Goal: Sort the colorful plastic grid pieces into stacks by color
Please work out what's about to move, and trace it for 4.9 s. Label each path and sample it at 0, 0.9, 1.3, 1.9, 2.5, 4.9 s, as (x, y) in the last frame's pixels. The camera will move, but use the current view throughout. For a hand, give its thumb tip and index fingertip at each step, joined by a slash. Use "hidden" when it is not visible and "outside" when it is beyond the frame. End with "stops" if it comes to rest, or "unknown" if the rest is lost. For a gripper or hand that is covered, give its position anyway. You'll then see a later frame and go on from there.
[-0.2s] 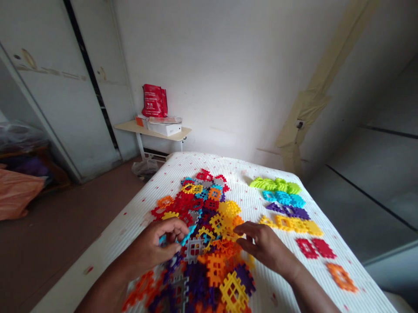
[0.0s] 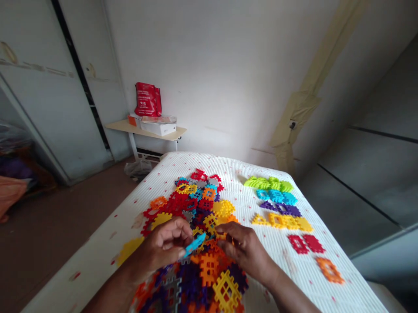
light blue square frame piece: (195, 244) (206, 239) (206, 239) (202, 235) (209, 232) hidden
left hand: (186, 251)/(188, 239) (198, 240)/(199, 231) (193, 237)/(194, 233) (192, 229)/(189, 232) (199, 236)/(199, 230) (199, 237)/(197, 238)
right hand: (221, 243)/(215, 233) (221, 248)/(212, 242) (220, 246)/(211, 241) (210, 252)/(211, 227) (208, 253)/(214, 225) (270, 196)/(261, 191)

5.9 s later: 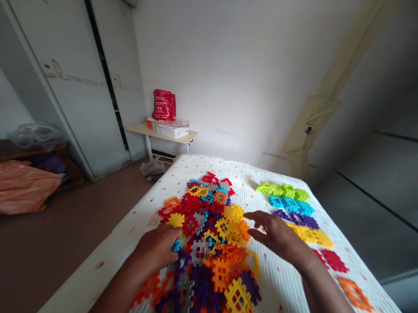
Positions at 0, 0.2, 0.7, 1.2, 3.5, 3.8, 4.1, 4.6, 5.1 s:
light blue grid piece: (176, 246) (176, 245) (179, 239) (210, 235) (274, 200) (273, 200) hidden hidden hidden
left hand: (169, 254)/(179, 245) (168, 252)/(179, 248) (169, 246)/(184, 239) (199, 245)/(200, 250) unknown
right hand: (251, 230)/(242, 216) (250, 231)/(242, 219) (249, 232)/(240, 221) (215, 255)/(214, 223) (282, 203)/(272, 195) (283, 202)/(273, 196) (274, 203)/(263, 193) (216, 235)/(212, 242) (178, 238)/(181, 238)

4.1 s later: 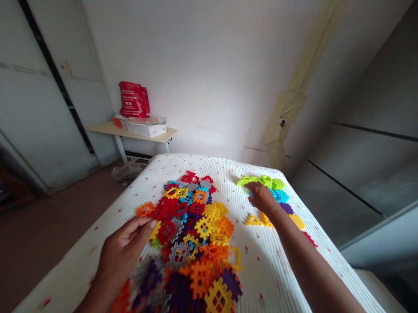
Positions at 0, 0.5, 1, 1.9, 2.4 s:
lime green grid piece: hidden (155, 244) hidden hidden (183, 219)
left hand: (158, 223)/(156, 224) (134, 221)/(137, 217) (135, 219)/(137, 215) (145, 218)/(147, 213) (152, 220)/(156, 216)
right hand: (253, 196)/(244, 187) (194, 239)/(190, 247) (151, 249)/(156, 248) (148, 244)/(153, 236) (193, 210)/(193, 216)

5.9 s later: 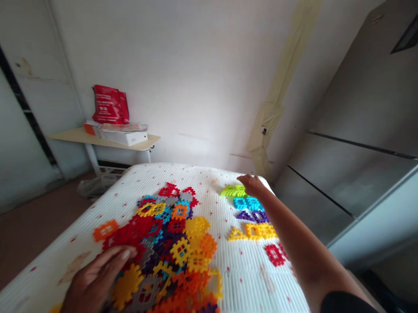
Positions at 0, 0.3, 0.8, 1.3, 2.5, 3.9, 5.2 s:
light blue square frame piece: hidden hidden hidden hidden (121, 261) (142, 255) hidden
left hand: (130, 252)/(131, 250) (113, 247)/(116, 244) (91, 253)/(100, 251) (116, 271)/(130, 249) (121, 267)/(126, 245) (140, 263)/(146, 237) (166, 243)/(164, 226)
right hand: (248, 187)/(236, 179) (235, 206)/(222, 194) (209, 268)/(200, 265) (211, 261)/(203, 262) (210, 260)/(204, 262) (211, 258)/(205, 263) (194, 241)/(200, 224)

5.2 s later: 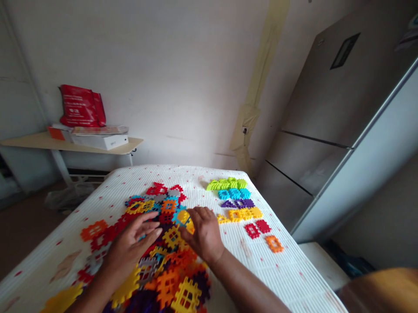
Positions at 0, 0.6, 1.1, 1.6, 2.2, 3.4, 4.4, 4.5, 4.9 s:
light blue four-pane window piece: hidden (144, 229) (144, 229) (144, 229) (144, 229) (144, 229) (144, 225) (144, 225) (152, 226)
left hand: (158, 227)/(155, 217) (115, 242)/(118, 235) (112, 243)/(115, 236) (110, 246)/(114, 236) (108, 246)/(112, 237) (111, 243)/(116, 237) (138, 238)/(140, 244) (138, 237)/(141, 243) (144, 232)/(146, 231)
right hand: (183, 225)/(188, 211) (221, 194)/(225, 194) (224, 195)/(226, 195) (229, 198)/(227, 202) (227, 197)/(227, 200) (216, 204)/(211, 204) (193, 228)/(188, 230) stops

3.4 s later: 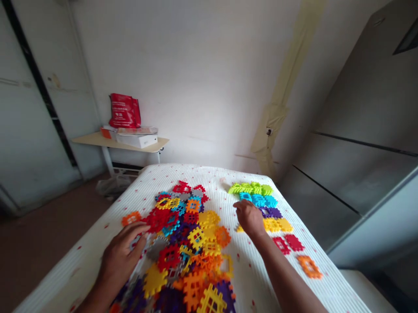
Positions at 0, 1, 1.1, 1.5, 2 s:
light blue four-pane window piece: (171, 227) (172, 222) (172, 221) (181, 224) (183, 224)
left hand: (145, 234)/(149, 229) (166, 232)/(168, 239) (167, 232)/(169, 238) (173, 229)/(174, 228) (173, 231)/(174, 229)
right hand: (240, 209)/(234, 208) (216, 231)/(211, 232) (216, 231)/(212, 233) (217, 231)/(211, 230) (187, 244)/(195, 220)

